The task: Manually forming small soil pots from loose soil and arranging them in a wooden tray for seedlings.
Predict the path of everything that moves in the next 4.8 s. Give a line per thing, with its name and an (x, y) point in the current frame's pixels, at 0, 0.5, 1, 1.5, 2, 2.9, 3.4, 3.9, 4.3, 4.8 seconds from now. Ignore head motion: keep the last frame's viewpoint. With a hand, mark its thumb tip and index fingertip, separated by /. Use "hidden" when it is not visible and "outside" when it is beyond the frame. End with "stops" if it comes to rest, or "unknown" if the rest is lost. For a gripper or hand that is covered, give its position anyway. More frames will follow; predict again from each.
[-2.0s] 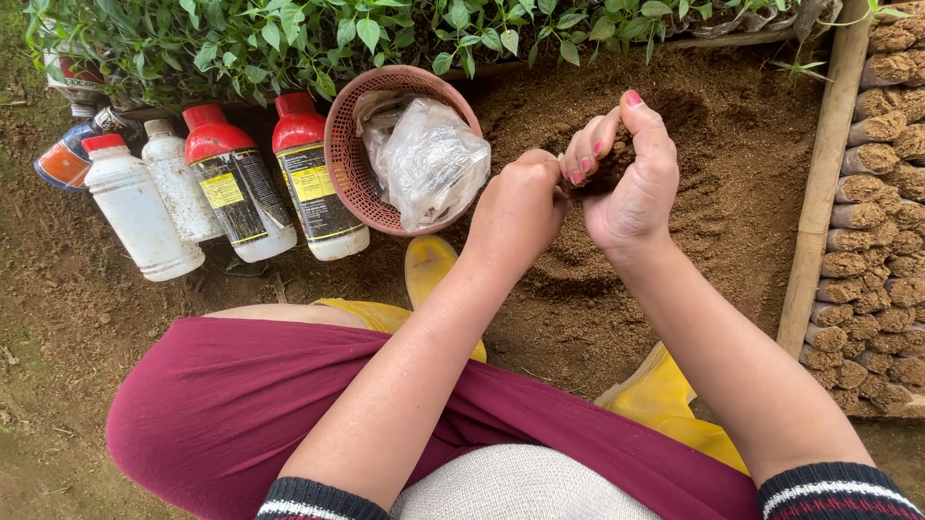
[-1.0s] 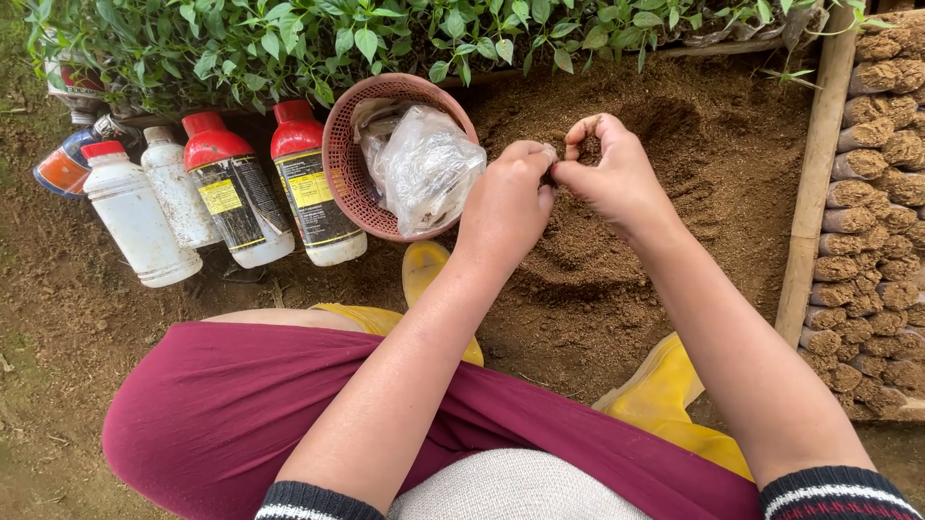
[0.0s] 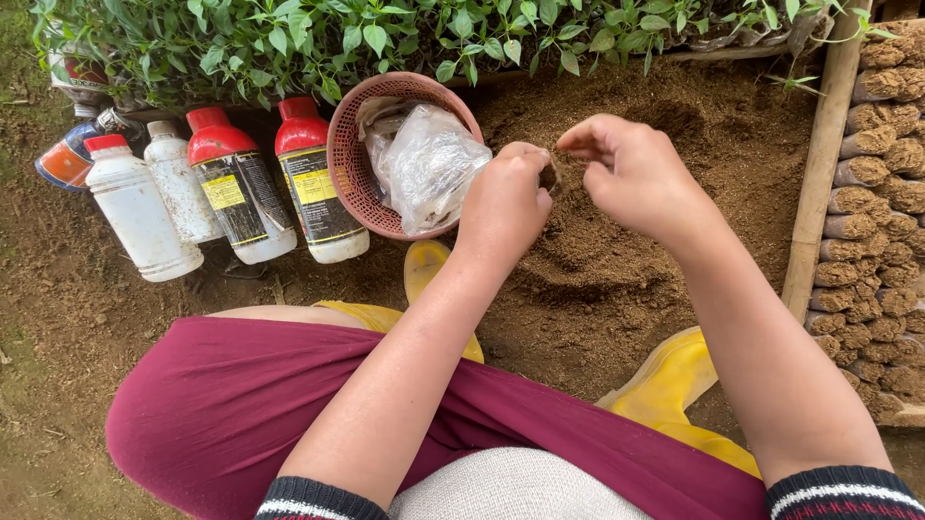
small plastic seedling sleeve: (548, 173) (544, 172) (546, 168) (546, 168) (552, 162) (587, 175) (578, 171) (575, 174) (565, 180) (574, 176)
left hand: (531, 192)/(544, 161) (529, 188)/(544, 155) (543, 180)/(550, 157) (554, 180)/(551, 159) (553, 176)/(565, 134) (578, 193)/(585, 161) (579, 197)/(589, 155) (583, 198)/(582, 162) (575, 202)/(573, 171) (571, 198)/(568, 177)
right hand: (601, 174)/(566, 150) (560, 196)/(563, 177) (630, 66)/(605, 94) (609, 69)/(573, 105) (572, 157)/(570, 114) (627, 152)/(606, 102) (568, 200)/(597, 153) (602, 156)/(599, 164) (662, 63)/(632, 125) (615, 97)/(581, 136)

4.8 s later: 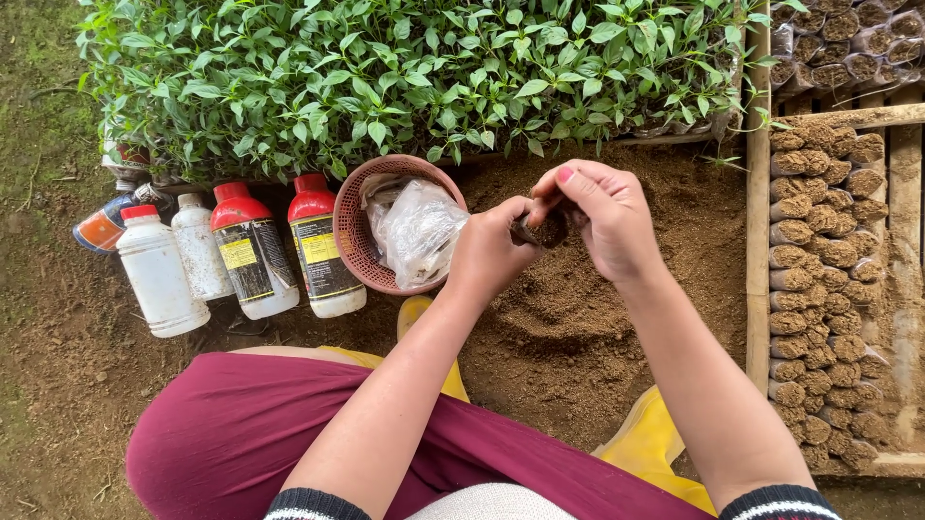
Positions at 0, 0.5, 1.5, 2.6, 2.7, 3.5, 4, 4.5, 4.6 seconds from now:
left hand: (537, 246)/(533, 228) (536, 242)/(540, 212) (539, 241)/(539, 205) (541, 246)/(537, 209) (539, 247)/(536, 211) (537, 249)/(535, 219) (541, 244)/(534, 216) stops
right hand: (558, 167)/(536, 195) (551, 231)/(548, 193) (572, 216)/(555, 191) (578, 177)/(572, 197) (591, 153)/(584, 182) (573, 154)/(555, 197) (598, 236)/(527, 190) (595, 232)/(561, 185) (587, 233)/(565, 193)

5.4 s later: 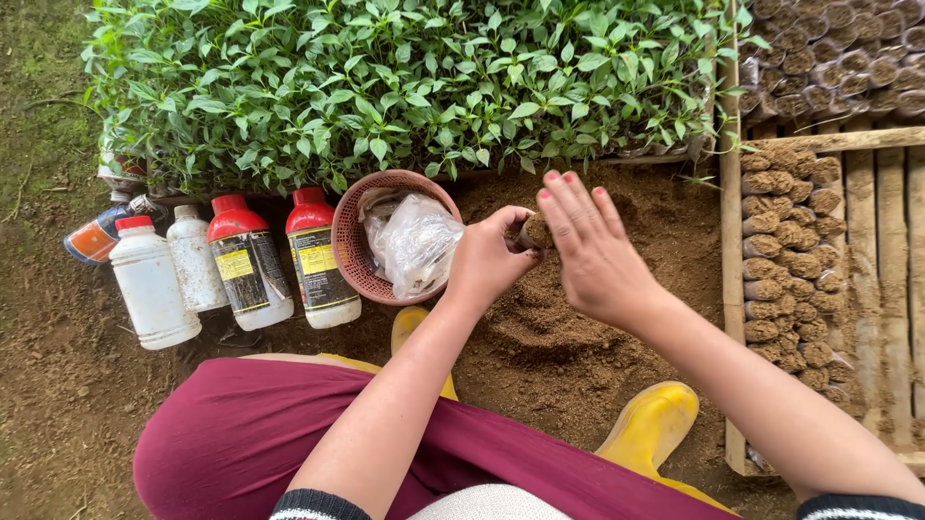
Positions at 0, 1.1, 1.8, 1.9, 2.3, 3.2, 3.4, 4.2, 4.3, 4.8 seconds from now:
small plastic seedling sleeve: (533, 233) hidden (831, 318) (825, 322) (855, 353) stops
small plastic seedling sleeve: hidden hidden hidden hidden hidden (560, 245) (547, 238) (530, 238) (528, 239) (521, 252)
left hand: (536, 255)/(531, 224) (577, 354)/(553, 361) (547, 403)/(551, 406) (554, 399)/(560, 401) (577, 355)/(601, 364) (555, 259)/(561, 187) (543, 253)/(557, 183) (515, 252)/(524, 244) (509, 248)/(522, 248) (509, 257)/(520, 253)
right hand: (587, 252)/(543, 192) (742, 341)/(724, 314) (837, 339)/(813, 308) (828, 343)/(809, 309) (867, 369)/(843, 304) (588, 262)/(580, 236) (560, 241)/(561, 236) (557, 228)/(547, 217) (558, 220)/(551, 213) (537, 283)/(530, 262)

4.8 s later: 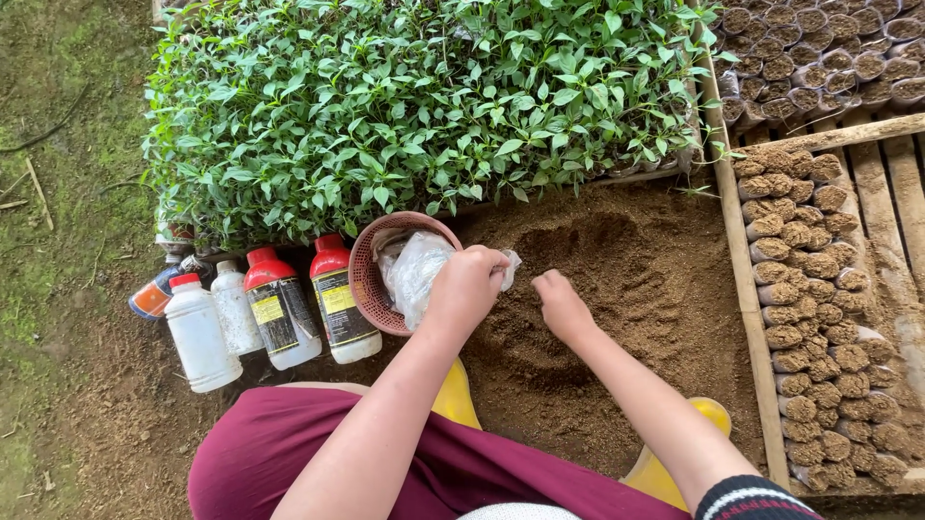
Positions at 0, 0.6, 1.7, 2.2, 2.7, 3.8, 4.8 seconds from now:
small plastic seedling sleeve: (507, 269) (519, 274) (519, 269) (523, 268) (514, 269) (526, 273) (524, 275)
left hand: (496, 274)/(507, 270) (508, 276)/(516, 273) (518, 280)/(526, 256) (518, 276)/(529, 253) (525, 281)/(521, 263) (538, 295)/(541, 263) (530, 295)/(527, 269)
right hand: (545, 301)/(536, 282) (571, 200)/(561, 229) (551, 225)/(548, 233) (539, 251)/(542, 241) (542, 225)/(524, 253) (599, 238)/(601, 232) (556, 212)/(544, 237)

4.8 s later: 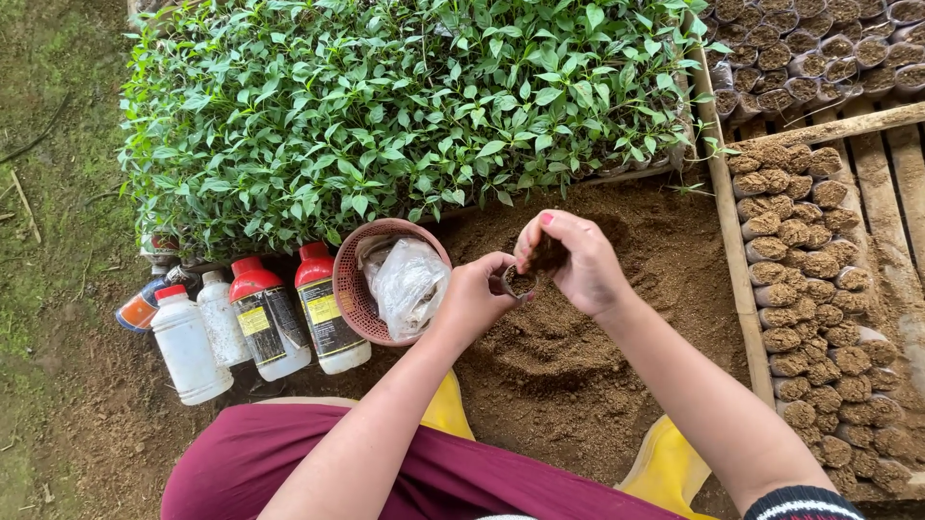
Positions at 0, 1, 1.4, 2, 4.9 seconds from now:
small plastic seedling sleeve: (516, 282) (522, 281) (526, 284) (553, 298) hidden
left hand: (522, 302)/(518, 275) (516, 303)/(523, 264) (527, 308)/(532, 268) (555, 326)/(557, 300) (549, 469)/(547, 468)
right hand: (545, 217)/(533, 243) (554, 251)/(543, 245) (553, 300)/(554, 283) (603, 327)/(568, 274) (753, 389)/(735, 364)

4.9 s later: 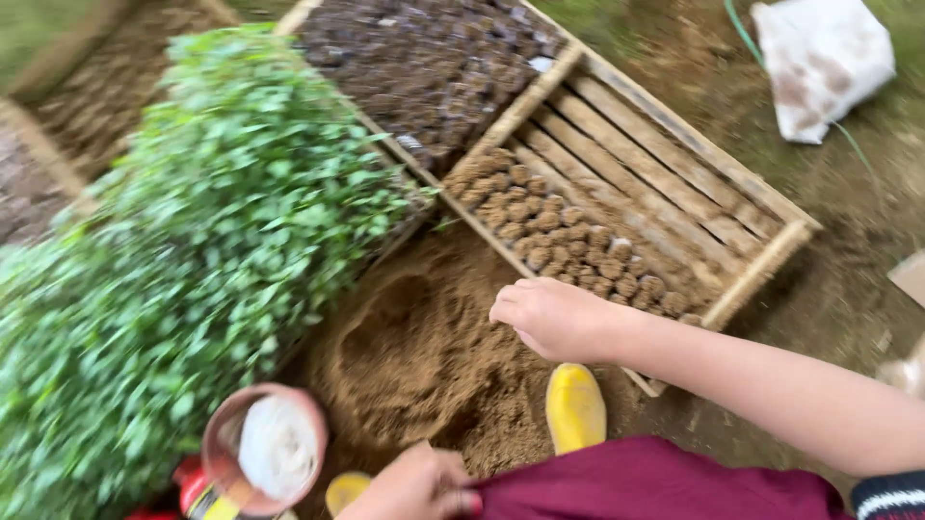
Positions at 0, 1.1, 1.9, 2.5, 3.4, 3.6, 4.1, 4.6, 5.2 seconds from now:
small plastic seedling sleeve: hidden hidden (414, 443) (432, 438) (407, 456) (412, 454) (419, 439) (416, 437) (407, 440)
crumpled clear plastic bag: (277, 445) (289, 463) outside stops
left hand: (458, 497)/(457, 497) (512, 473)/(498, 457) (424, 450)/(409, 434) (425, 456)/(423, 448) (401, 473)/(408, 470) (404, 466)/(413, 462) (409, 454)/(417, 440) (412, 455)/(417, 434) (399, 462)/(401, 432)
right hand: (520, 325)/(502, 317) (321, 447)/(338, 440) (440, 449)/(425, 447) (447, 438)/(442, 423) (458, 406)/(471, 373) (442, 372)/(440, 373) (394, 371)/(390, 403) (391, 386)/(393, 418) (403, 419)/(409, 404)

